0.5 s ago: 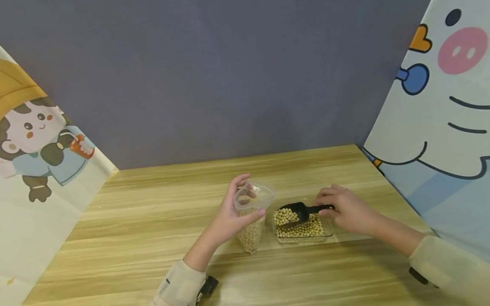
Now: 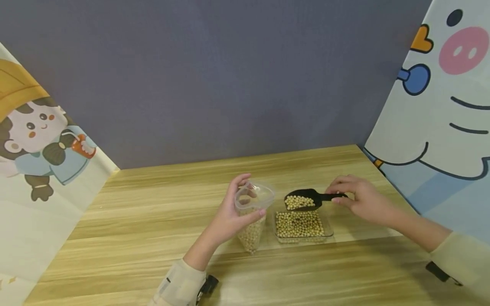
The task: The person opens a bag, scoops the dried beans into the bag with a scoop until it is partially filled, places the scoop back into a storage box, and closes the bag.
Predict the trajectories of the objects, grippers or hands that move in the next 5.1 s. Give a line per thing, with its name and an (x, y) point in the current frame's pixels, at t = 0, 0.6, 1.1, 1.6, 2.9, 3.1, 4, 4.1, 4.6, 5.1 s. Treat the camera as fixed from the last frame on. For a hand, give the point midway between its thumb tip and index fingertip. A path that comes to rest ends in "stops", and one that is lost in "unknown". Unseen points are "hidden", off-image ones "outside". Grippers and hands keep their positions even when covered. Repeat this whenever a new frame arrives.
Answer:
clear zip bag of beans: (253, 220) (254, 220) (252, 221) (252, 221) (245, 222) (245, 221) (258, 225) (262, 224) (271, 223) (261, 227)
black plastic scoop: (311, 199) (290, 169) (270, 173) (277, 167) (299, 221) (311, 217) (330, 221) stops
clear storage box of beans: (301, 225) (301, 225) (301, 225) (301, 225) (304, 228) (316, 226) (334, 236) stops
left hand: (259, 194) (260, 194) (259, 193) (259, 193) (249, 193) (245, 196) (252, 204) (244, 208) (248, 212) (237, 212)
right hand: (331, 198) (314, 166) (297, 165) (304, 159) (320, 216) (332, 211) (278, 209) (283, 207) (294, 201) (288, 209)

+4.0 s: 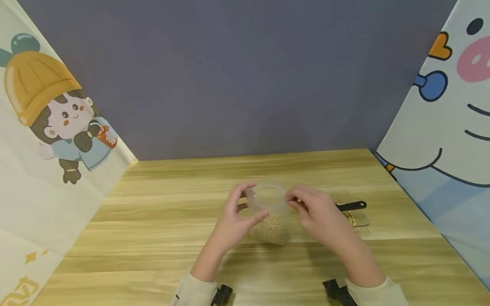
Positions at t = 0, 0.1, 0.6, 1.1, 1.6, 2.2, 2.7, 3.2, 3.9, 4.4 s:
clear zip bag of beans: (270, 218) (274, 217) (282, 216) (273, 220) (273, 221) (272, 223) (273, 226) (272, 224) stops
left hand: (265, 198) (258, 201) (261, 205) (250, 205) (253, 207) (261, 211) (269, 214) (263, 212) (254, 215) (259, 194)
right hand: (290, 204) (295, 202) (305, 197) (300, 204) (296, 207) (291, 211) (285, 215) (285, 213) (294, 214) (283, 200)

